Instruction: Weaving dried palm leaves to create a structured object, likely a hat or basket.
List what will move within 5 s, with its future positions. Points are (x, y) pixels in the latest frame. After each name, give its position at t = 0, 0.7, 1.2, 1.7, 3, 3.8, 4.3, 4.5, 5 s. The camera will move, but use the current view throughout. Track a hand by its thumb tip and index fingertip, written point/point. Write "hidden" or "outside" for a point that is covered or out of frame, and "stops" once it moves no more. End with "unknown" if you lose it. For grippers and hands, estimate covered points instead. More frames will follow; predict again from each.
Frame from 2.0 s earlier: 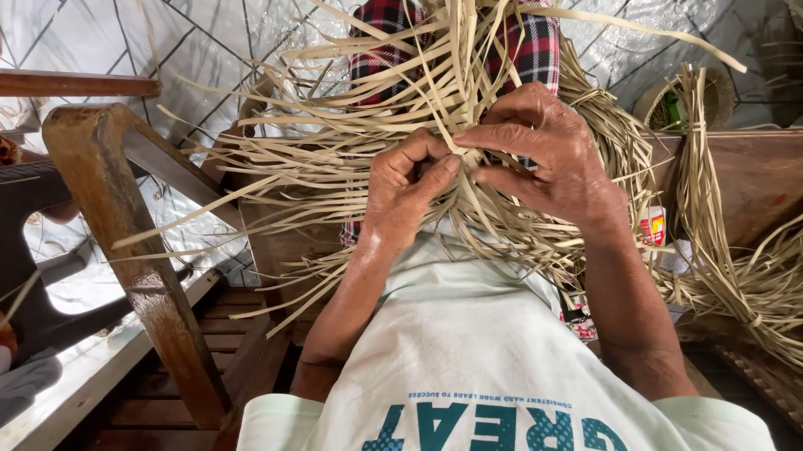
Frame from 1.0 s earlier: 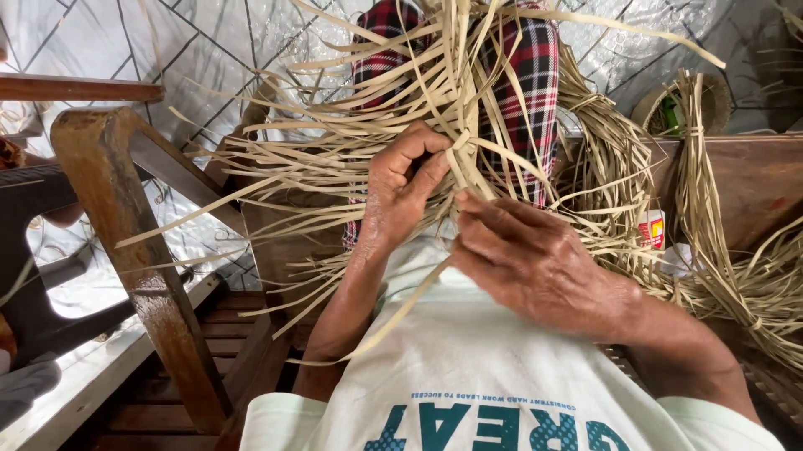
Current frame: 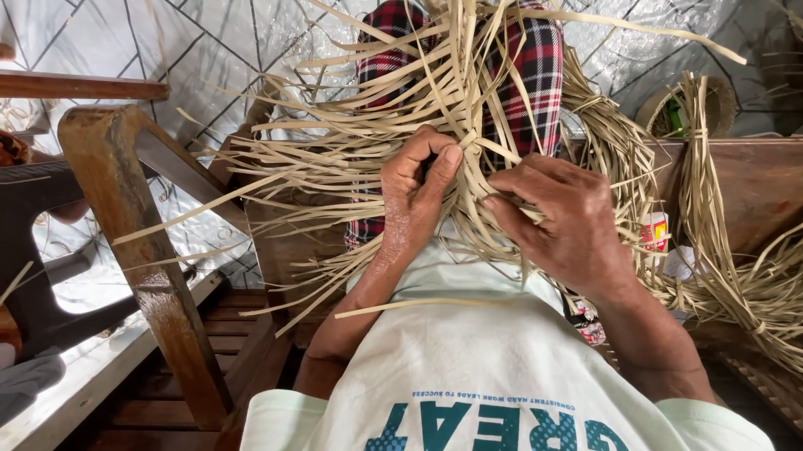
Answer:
left hand: (459, 148)/(463, 162) (447, 158)/(438, 173) (441, 156)/(438, 156) (445, 159)/(441, 155) (420, 155)/(429, 152) (430, 145)/(432, 155) (432, 146)/(435, 158) (423, 139)/(432, 153) (441, 151)/(441, 160)
right hand: (493, 194)/(490, 191) (426, 122)/(417, 116) (470, 170)/(431, 128) (434, 127)/(432, 117) (464, 205)/(468, 194) (521, 178)/(477, 130) (476, 151)/(470, 142) (457, 173)/(460, 132) (481, 108)/(469, 122)

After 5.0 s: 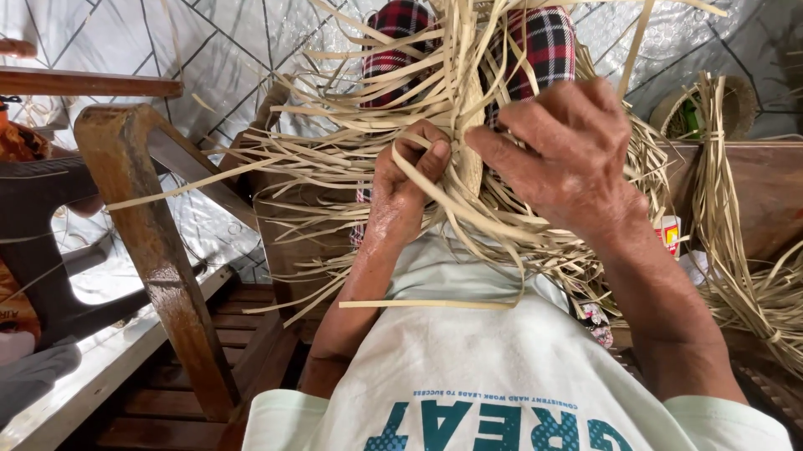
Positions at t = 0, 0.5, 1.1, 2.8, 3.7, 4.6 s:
partly woven palm leaf basket: (462, 106) (462, 116) (460, 121) (457, 108) (444, 106) (447, 107)
left hand: (445, 150)/(445, 158) (460, 173)/(452, 171) (432, 156)/(434, 156) (448, 136)/(428, 163) (246, 14)/(257, 10) (380, 210)/(450, 235)
right hand: (485, 106)/(473, 120) (439, 97)/(450, 98) (458, 94)/(436, 96) (453, 387)/(434, 302) (442, 208)/(456, 134) (464, 200)/(487, 167)

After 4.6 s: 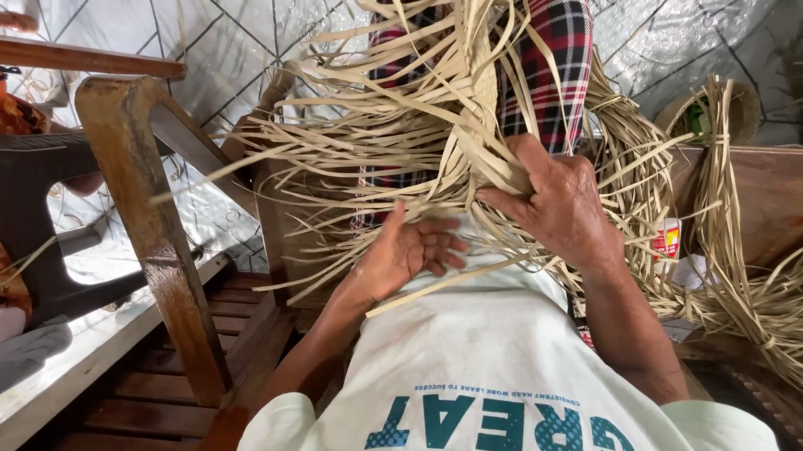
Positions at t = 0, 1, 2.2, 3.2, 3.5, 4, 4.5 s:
partly woven palm leaf basket: (469, 94) (443, 121) (480, 57) (488, 21) (426, 33) (395, 40) (442, 69)
left hand: (390, 198)/(460, 228) (304, 84)/(342, 72) (324, 26)/(290, 16) (466, 130)/(471, 134) (344, 103)/(346, 83) (312, 119)/(326, 105) (397, 176)/(402, 181)
right hand: (479, 191)/(507, 158) (457, 271)/(443, 273) (475, 197)/(498, 152) (470, 185)/(479, 146) (474, 172)/(501, 109) (680, 298)/(747, 217) (508, 107)/(515, 50)

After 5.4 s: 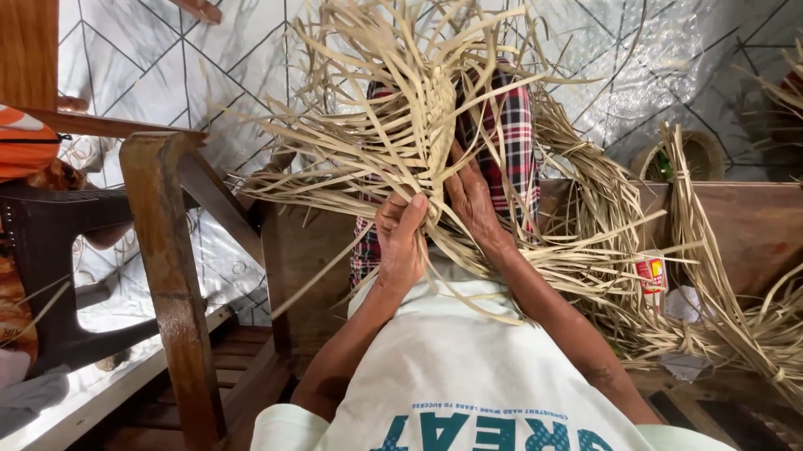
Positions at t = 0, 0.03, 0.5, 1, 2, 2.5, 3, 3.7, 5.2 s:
partly woven palm leaf basket: (427, 125) (427, 126) (428, 131) (422, 136) (424, 122) (419, 123) (424, 121) (435, 120) (453, 127)
left hand: (420, 198)/(424, 207) (419, 198)/(422, 208) (418, 201)/(419, 208) (399, 199)/(402, 198) (419, 188)/(416, 179) (402, 176)/(404, 168) (427, 190)/(418, 189) (443, 188)/(435, 144) (415, 199)/(378, 158)
right hand: (445, 168)/(445, 133) (445, 167)/(446, 132) (501, 126)/(469, 103) unknown

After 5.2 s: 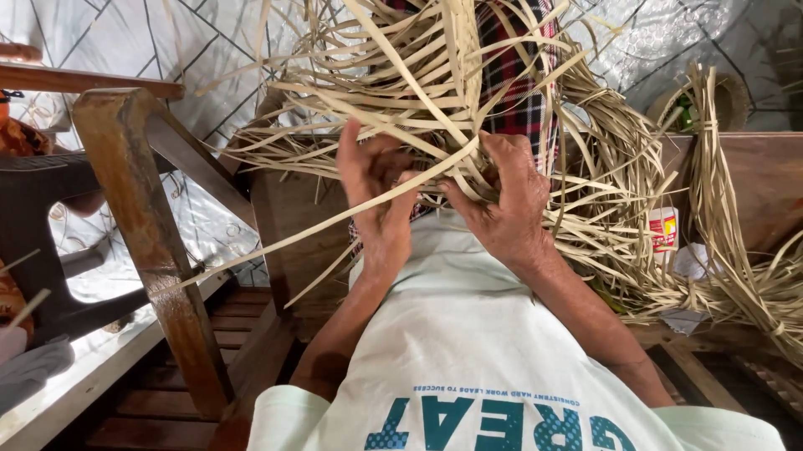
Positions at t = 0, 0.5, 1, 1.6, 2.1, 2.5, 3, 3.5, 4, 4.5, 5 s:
partly woven palm leaf basket: (457, 81) (452, 86) (451, 85) (454, 89) (458, 88) (461, 88) (467, 85) (468, 85) (479, 78) (475, 82) (469, 84)
left hand: (412, 171)/(368, 122) (437, 174)/(435, 159) (446, 143)/(439, 156) (448, 161)/(448, 172) (463, 172)/(469, 165) (469, 173)/(474, 168) (477, 175)/(474, 178) (488, 167)/(484, 170) (492, 179)/(485, 167) (488, 166)/(493, 173) (481, 162)/(487, 172)
right hand: (444, 176)/(479, 132) (444, 175)/(480, 137) (448, 177)/(485, 141) (459, 171)/(490, 138) (458, 172)/(492, 138) (461, 170)/(492, 135) (506, 157)/(496, 151) (472, 142)/(489, 130) (464, 210)/(477, 225) (485, 247)/(499, 252) (605, 236)/(620, 240)

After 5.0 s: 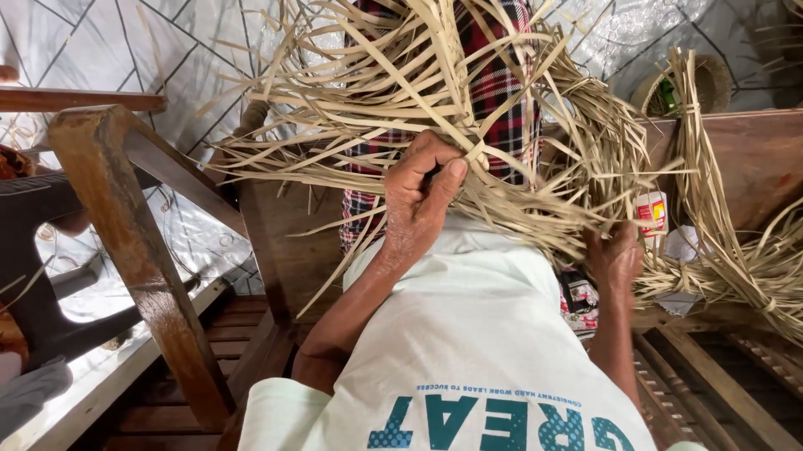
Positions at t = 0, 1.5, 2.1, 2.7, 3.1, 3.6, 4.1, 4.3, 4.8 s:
left hand: (462, 164)/(469, 173) (455, 176)/(461, 160) (448, 170)/(450, 170) (461, 168)/(464, 151) (451, 163)/(462, 153) (460, 159)/(459, 157) (466, 147)/(468, 155) (466, 153)/(472, 163) (452, 167)/(448, 155)
right hand: (593, 228)/(608, 231) (480, 198)/(446, 139) (421, 135)/(428, 128) (513, 189)/(515, 183) (529, 207)/(527, 199) (539, 178)/(546, 153) (500, 175)/(500, 179) (517, 186)/(518, 188) (473, 150)/(450, 120)

